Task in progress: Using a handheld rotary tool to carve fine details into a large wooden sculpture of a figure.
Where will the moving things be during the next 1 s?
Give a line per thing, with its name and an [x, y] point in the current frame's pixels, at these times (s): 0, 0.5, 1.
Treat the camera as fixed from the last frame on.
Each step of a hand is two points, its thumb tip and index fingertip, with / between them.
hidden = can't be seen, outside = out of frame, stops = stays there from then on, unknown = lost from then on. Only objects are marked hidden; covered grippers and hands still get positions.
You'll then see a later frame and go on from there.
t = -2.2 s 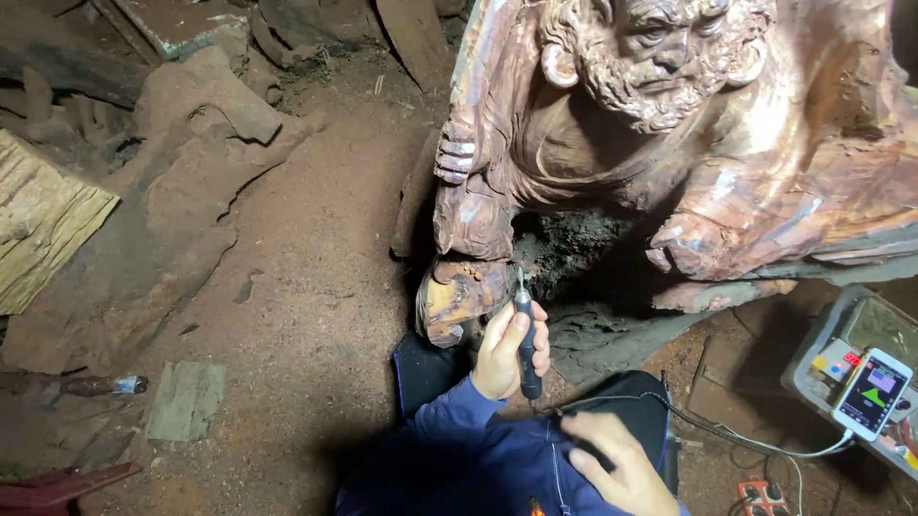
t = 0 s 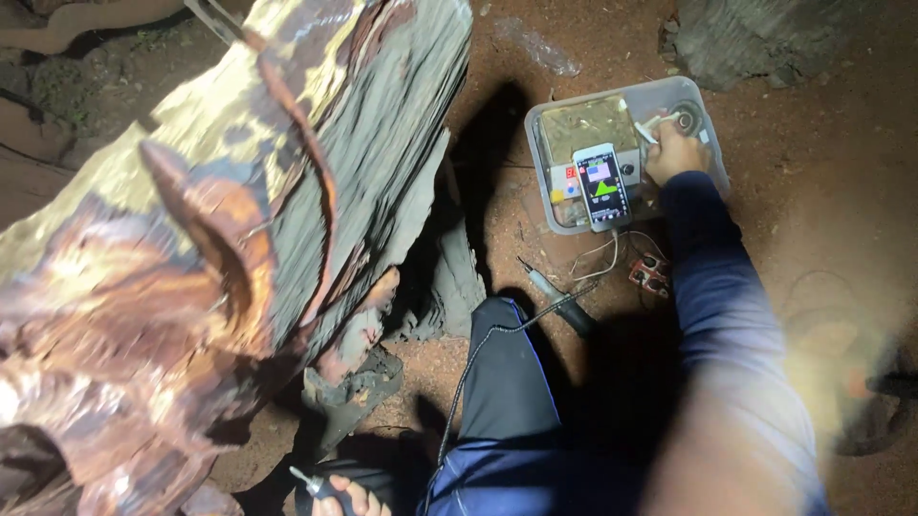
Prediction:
white cigarette: [645, 133] [614, 133] [626, 140]
right hand: [656, 147]/[660, 138] [626, 138]/[629, 134] [629, 234]/[635, 209]

